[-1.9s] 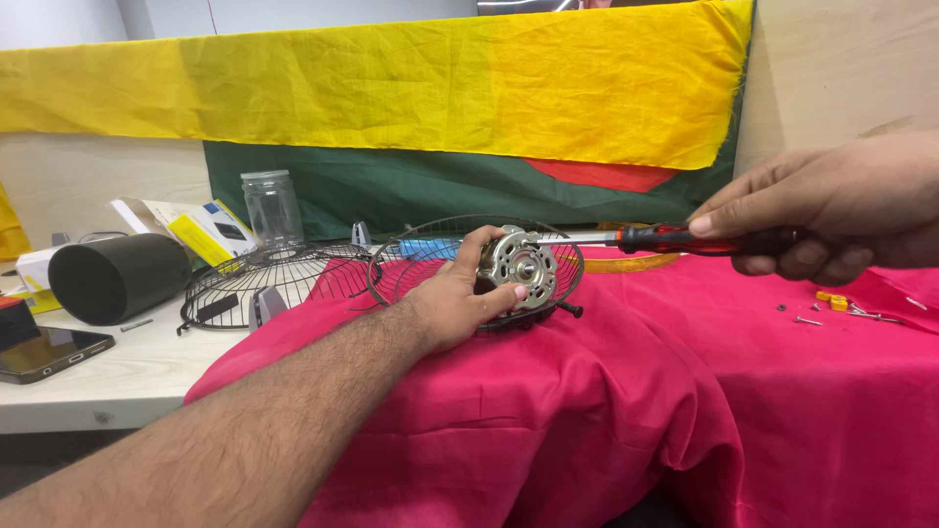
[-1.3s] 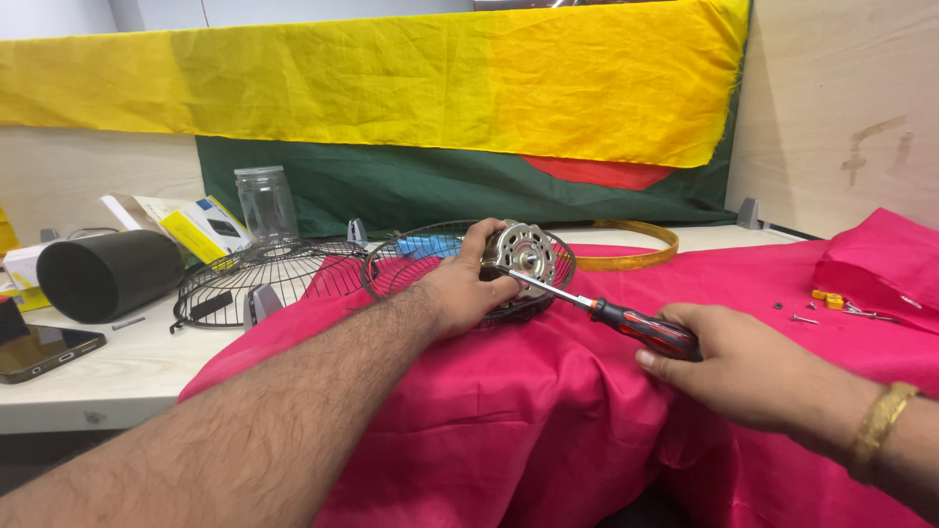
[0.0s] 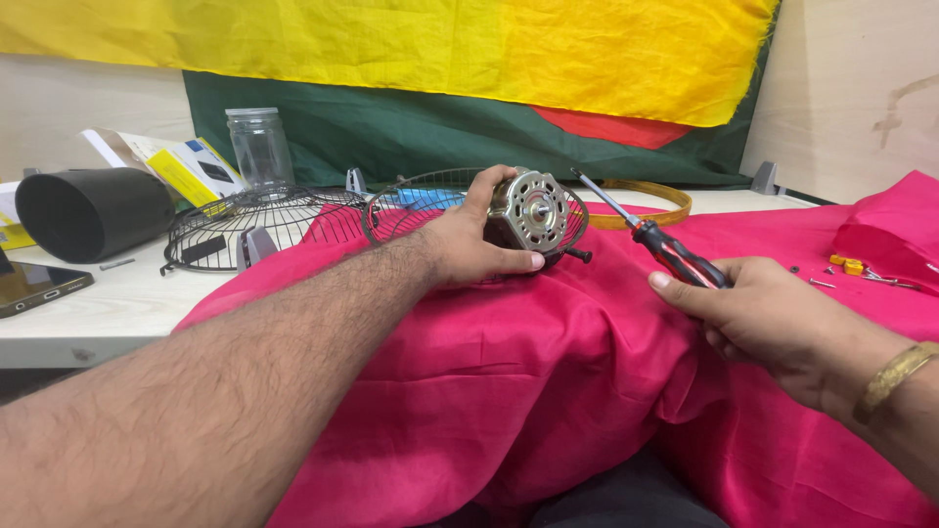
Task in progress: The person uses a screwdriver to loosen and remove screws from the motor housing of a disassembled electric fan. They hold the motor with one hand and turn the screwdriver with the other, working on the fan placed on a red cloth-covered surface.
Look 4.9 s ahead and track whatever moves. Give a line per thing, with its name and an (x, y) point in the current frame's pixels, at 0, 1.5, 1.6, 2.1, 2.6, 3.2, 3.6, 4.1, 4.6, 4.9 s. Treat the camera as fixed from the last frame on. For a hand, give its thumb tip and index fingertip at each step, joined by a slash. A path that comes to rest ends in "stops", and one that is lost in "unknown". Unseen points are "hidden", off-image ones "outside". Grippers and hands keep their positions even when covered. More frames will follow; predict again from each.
red and black screwdriver: (653, 239) (614, 179) (611, 181) (616, 185) (645, 194) (645, 180) (611, 143) (624, 156) (632, 159) (633, 151)
left hand: (535, 263)/(510, 167) (516, 225)/(490, 187) (518, 223)/(488, 183) (534, 214)/(490, 196) (538, 215)/(506, 191) (540, 214)/(504, 189) (538, 212)/(504, 196) (538, 219)/(502, 192) (533, 228)/(499, 200) (535, 231)/(499, 197)
right hand: (649, 282)/(681, 311) (599, 199)/(606, 213) (606, 201)/(611, 214) (631, 202)/(629, 200) (679, 205)/(682, 202) (671, 183)/(679, 193) (634, 128)/(681, 141) (649, 131)/(678, 174) (667, 165)/(667, 164) (661, 159)/(655, 150)

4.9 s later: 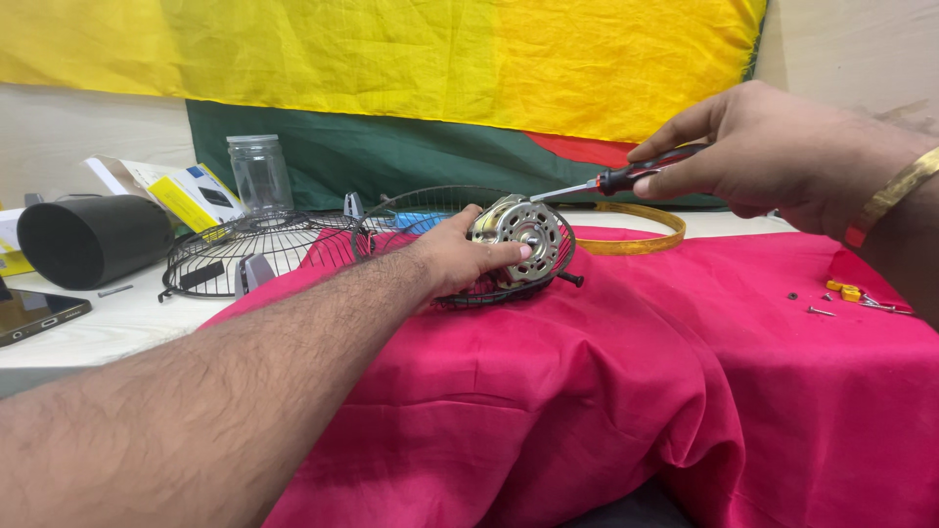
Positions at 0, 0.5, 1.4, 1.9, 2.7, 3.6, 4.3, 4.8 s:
red and black screwdriver: (622, 179) (625, 183) (623, 179) (631, 176) (618, 175) (628, 173) (640, 189) (643, 187)
left hand: (530, 255)/(495, 221) (528, 256)/(501, 223) (530, 257)/(488, 209) (529, 260)/(490, 211) (530, 263)/(478, 209) (533, 263)/(479, 209) (533, 265)/(480, 212) (535, 268)/(486, 216)
right hand: (649, 186)/(643, 177) (668, 155)/(663, 173) (690, 136)/(712, 150) (703, 166)/(731, 127) (716, 125)/(761, 96) (729, 144)/(760, 120) (737, 177)/(759, 157) (738, 171)/(763, 153)

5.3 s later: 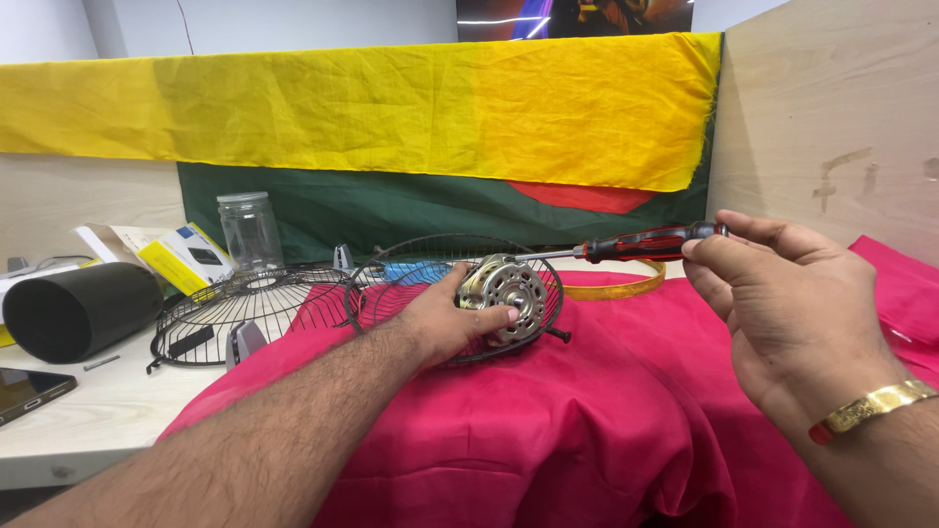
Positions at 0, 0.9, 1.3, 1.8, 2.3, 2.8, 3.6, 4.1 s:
right hand: (702, 243)/(718, 220) (674, 224)/(693, 201) (675, 229)/(691, 203) (679, 237)/(698, 202) (671, 234)/(696, 205) (695, 228)/(715, 207) (675, 241)/(694, 216) (692, 223)/(687, 217)

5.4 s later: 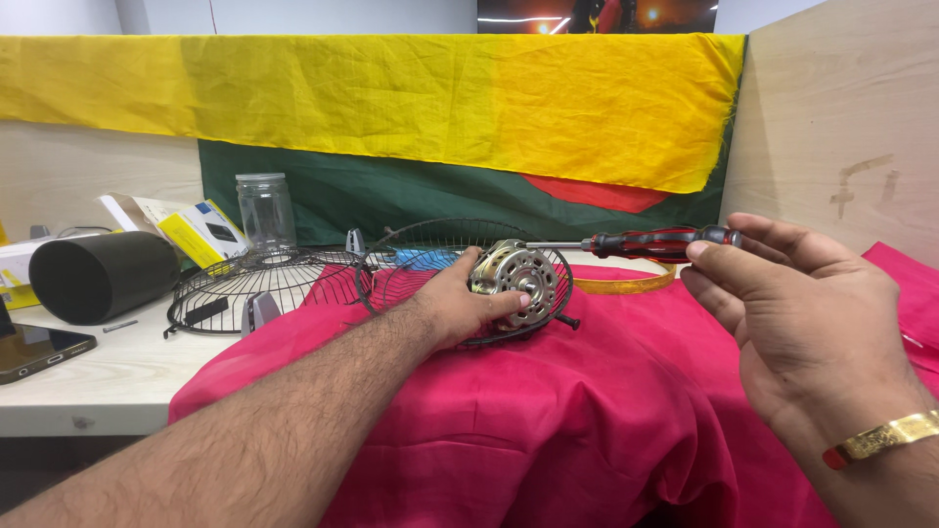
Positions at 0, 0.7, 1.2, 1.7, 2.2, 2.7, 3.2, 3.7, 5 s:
right hand: (707, 251)/(729, 223) (695, 282)/(715, 241) (719, 234)/(735, 211) (707, 240)/(725, 222) (711, 262)/(726, 234) (695, 248)/(702, 237) (678, 269)/(665, 245) (686, 233)/(680, 254) (658, 261)/(667, 218)

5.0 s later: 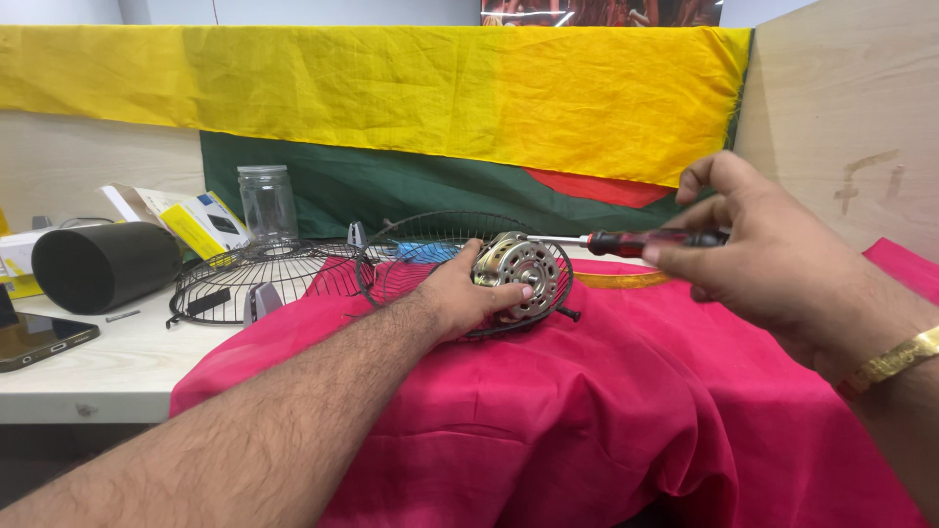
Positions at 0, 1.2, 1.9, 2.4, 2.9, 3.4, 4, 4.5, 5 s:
red and black screwdriver: (615, 243) (639, 278) (537, 207) (534, 214) (534, 215) (538, 218) stops
left hand: (528, 298)/(476, 241) (530, 298)/(471, 237) (549, 289)/(459, 234) (544, 287)/(505, 242) (531, 300)/(495, 233) (535, 304)/(500, 237) stops
right hand: (664, 256)/(673, 213) (622, 314)/(642, 327) (526, 228)/(536, 236) (520, 237)/(528, 242) (520, 237)/(528, 231) (521, 239)/(532, 240) stops

